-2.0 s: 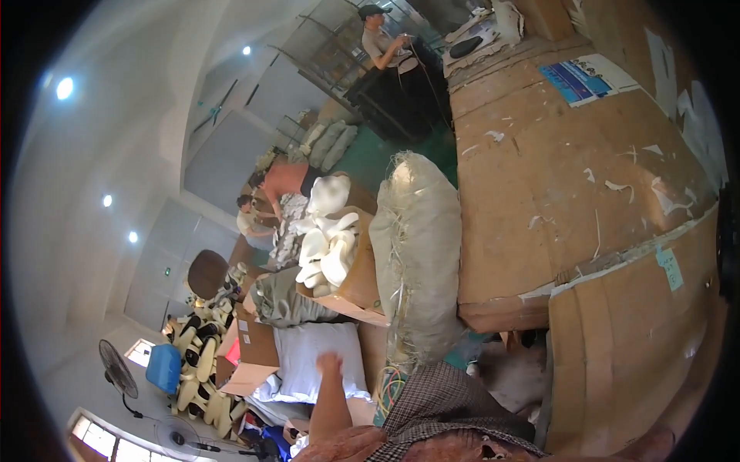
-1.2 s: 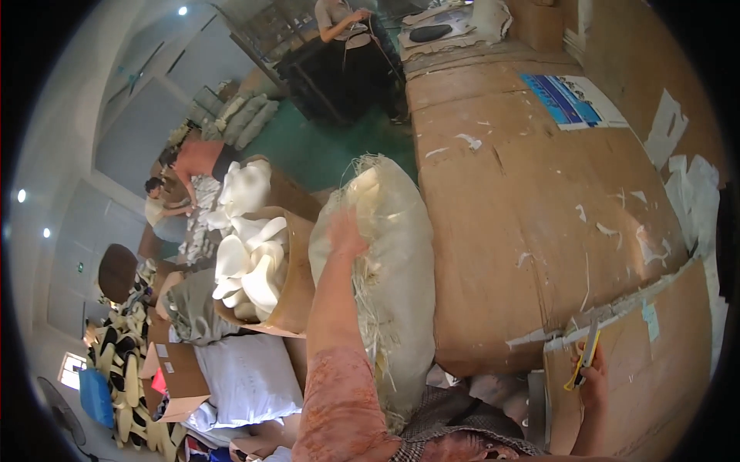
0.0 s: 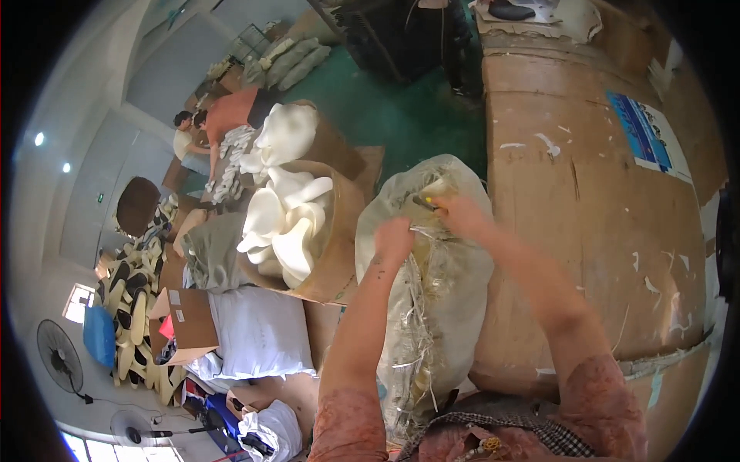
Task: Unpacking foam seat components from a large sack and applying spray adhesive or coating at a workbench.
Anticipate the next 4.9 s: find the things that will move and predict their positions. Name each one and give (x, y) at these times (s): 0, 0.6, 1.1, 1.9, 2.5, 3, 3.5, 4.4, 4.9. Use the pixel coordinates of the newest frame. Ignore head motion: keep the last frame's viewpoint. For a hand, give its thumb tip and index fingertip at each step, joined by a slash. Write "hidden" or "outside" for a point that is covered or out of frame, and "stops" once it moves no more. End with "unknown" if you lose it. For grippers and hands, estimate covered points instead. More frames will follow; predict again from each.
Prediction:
large grey-green woven sack: (424, 283) (419, 296) (424, 305) (401, 325) (406, 334) (412, 321) (400, 324) (421, 337) (412, 360)
yellow utility knife: (430, 204) (413, 270) (402, 238) (369, 318) (455, 367) (452, 371) (423, 383) (478, 455) (433, 445)
bunch of white plastic strings: hidden hidden (363, 233) (304, 303) (260, 365) (317, 365) (381, 360) (371, 399) (393, 439)
left hand: (412, 235)/(408, 229) (387, 254)/(381, 255) (358, 249)/(362, 252) (294, 305)/(306, 311) (263, 362)/(266, 355) (412, 368)/(410, 367) (365, 362)/(362, 362) (363, 407)/(365, 400) (392, 444)/(392, 443)
right hand: (439, 213)/(433, 200) (436, 284)/(431, 272) (406, 256)/(403, 244) (361, 319)/(358, 308) (457, 377)/(460, 363) (451, 379)/(453, 364) (427, 398)/(426, 386) (477, 461)/(480, 452) (438, 454)/(437, 443)

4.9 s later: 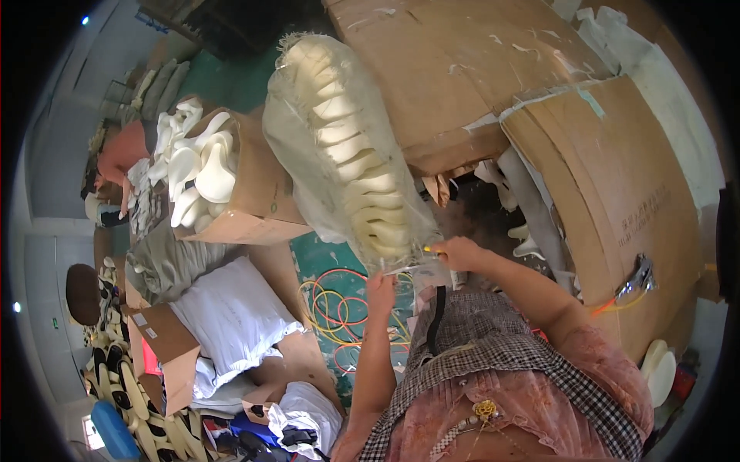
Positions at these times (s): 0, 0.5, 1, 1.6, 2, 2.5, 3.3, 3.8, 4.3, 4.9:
yellow utility knife: (429, 248) (349, 328) (605, 236) hidden hidden hidden hidden hidden hidden hidden
bunch of white plastic strings: (387, 273) (334, 336) (368, 297) (407, 248) (363, 337) (400, 430) outside outside hidden hidden
left hand: (390, 278)/(391, 281) (316, 330)/(321, 339) (273, 329)/(275, 324) (391, 255)/(387, 254) (362, 330)/(365, 323) (404, 437)/(407, 433) outside outside outside outside
right hand: (441, 255)/(432, 245) (386, 297)/(376, 281) (582, 242)/(581, 244) (470, 228)/(457, 190) (371, 349)/(353, 351) (410, 424)/(408, 426) outside outside outside outside

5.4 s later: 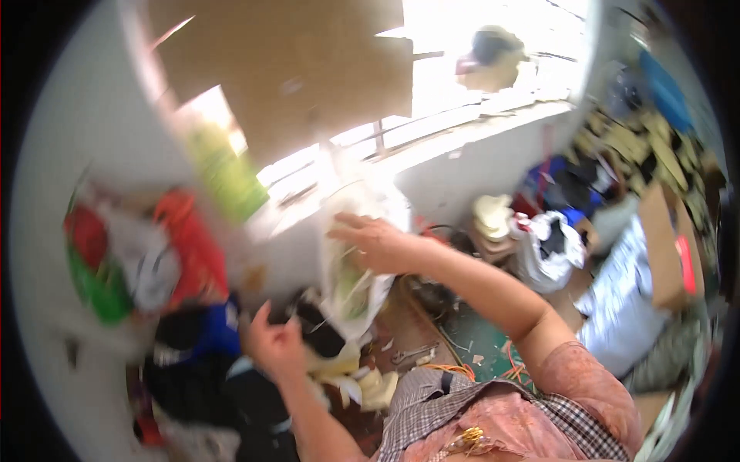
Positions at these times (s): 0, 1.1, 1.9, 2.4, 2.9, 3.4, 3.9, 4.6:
left hand: (290, 323)/(274, 310) outside outside outside outside outside outside outside
right hand: (372, 249)/(344, 237) outside unknown

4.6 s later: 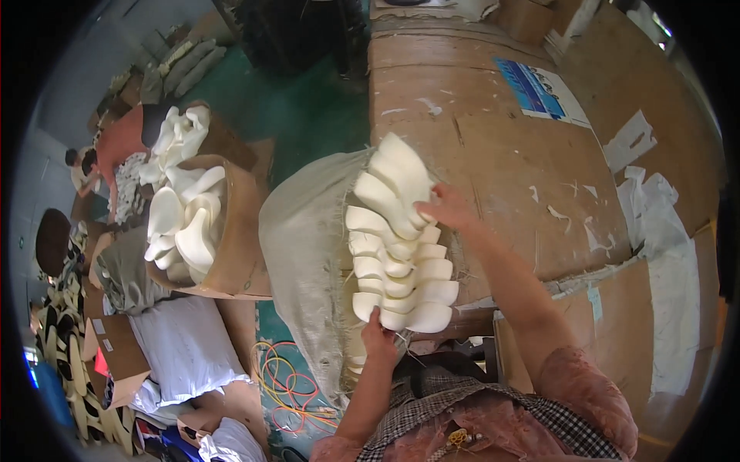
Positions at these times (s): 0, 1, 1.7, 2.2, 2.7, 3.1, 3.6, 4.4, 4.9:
large grey-green woven sack: (318, 260) (318, 260) (318, 260) (318, 260) (318, 260) (318, 260) (318, 260) (357, 277) (350, 277)
stack of cream foam saddles: (399, 243) (648, 246) (683, 294) (666, 305) (652, 311) (661, 317) (650, 317) stops
short stack of cream foam saddles: hidden hidden hidden (684, 369) (647, 384) stops
left hand: (379, 306)/(385, 306) (550, 307)/(546, 276) (655, 294)/(650, 275) (662, 317)/(658, 290) (627, 330)/(631, 316) (627, 346)/(635, 330) (590, 305)/(593, 302) (332, 335)/(330, 334) (303, 363)/(300, 363)
right hand: (422, 204)/(435, 195) (641, 311)/(670, 288) (663, 348)/(683, 341) (651, 393)/(663, 392) (630, 376)/(637, 378) (645, 344)/(639, 349) (632, 407)/(631, 411) (388, 330)/(385, 321) (354, 333)/(353, 324)

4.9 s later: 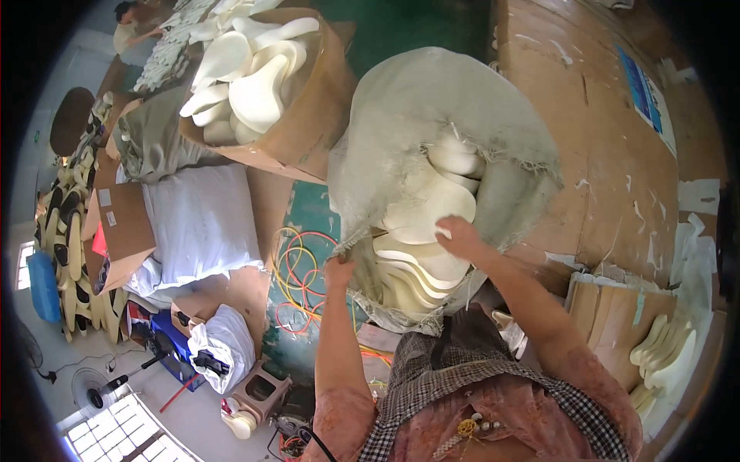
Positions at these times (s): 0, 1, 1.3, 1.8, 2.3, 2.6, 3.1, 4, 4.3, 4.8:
tall stack of cream foam saddles: (416, 271) (416, 271) (416, 271) (440, 278) (461, 272) (457, 271) (451, 262) (542, 238) (681, 294) (651, 434)
left hand: (351, 263)/(344, 262) (333, 339)/(331, 337) (372, 309)/(380, 308) (409, 280)/(396, 283) (419, 301)/(404, 299) (413, 296)/(396, 296) (392, 292)/(391, 289) (471, 310)/(451, 262) (614, 314)/(623, 266) (618, 410)/(632, 384)
right hand: (435, 243)/(435, 232) (503, 324)/(501, 321) (470, 233)/(469, 228) (455, 190)/(452, 181) (464, 225)/(456, 225) (432, 260)/(419, 229) (425, 262)/(409, 235) (545, 297)/(559, 276) (665, 345)/(679, 335) (645, 436)/(654, 432)

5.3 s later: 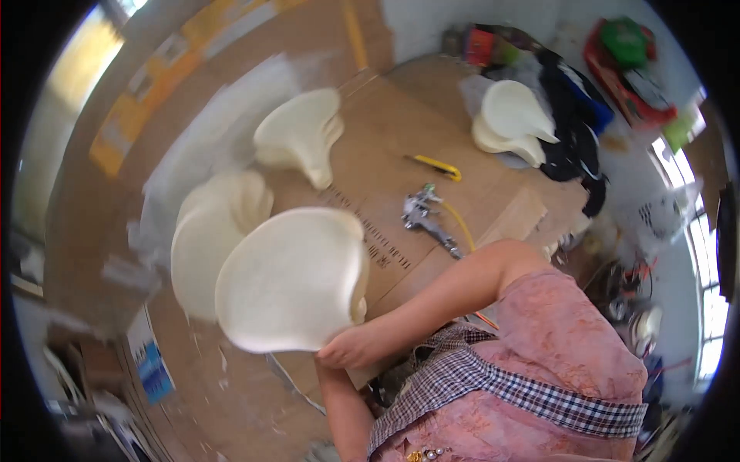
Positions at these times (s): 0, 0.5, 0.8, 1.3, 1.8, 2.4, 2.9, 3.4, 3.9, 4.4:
tall stack of cream foam saddles: (295, 280) (278, 262) (262, 233) (285, 243) (282, 255) (298, 256) stops
cream foam saddle: hidden (200, 329) (212, 375) (212, 375) (212, 375) (222, 373) (216, 368) (209, 411) (229, 426) (257, 345)
cream foam saddle: hidden hidden (194, 271) (194, 271) (194, 271) (194, 271) (197, 267) (241, 351) (273, 356) (281, 317)
left hand: (297, 324)/(305, 308) (192, 345)/(200, 332) (227, 296)/(243, 277) (278, 288)/(270, 273) (271, 330)/(273, 322) (236, 394)/(251, 388) (235, 387)/(248, 385) (214, 433)/(218, 433) outside/(223, 460) (265, 375)/(275, 366)
right hand: (334, 353)/(325, 348) (282, 321)/(296, 319) (310, 330)/(299, 324) (353, 282)/(345, 253) (338, 280)/(323, 236) (240, 331)/(243, 320) (215, 278)/(225, 271) (243, 311)/(237, 308) (235, 339)/(233, 330) (290, 359)/(271, 327)

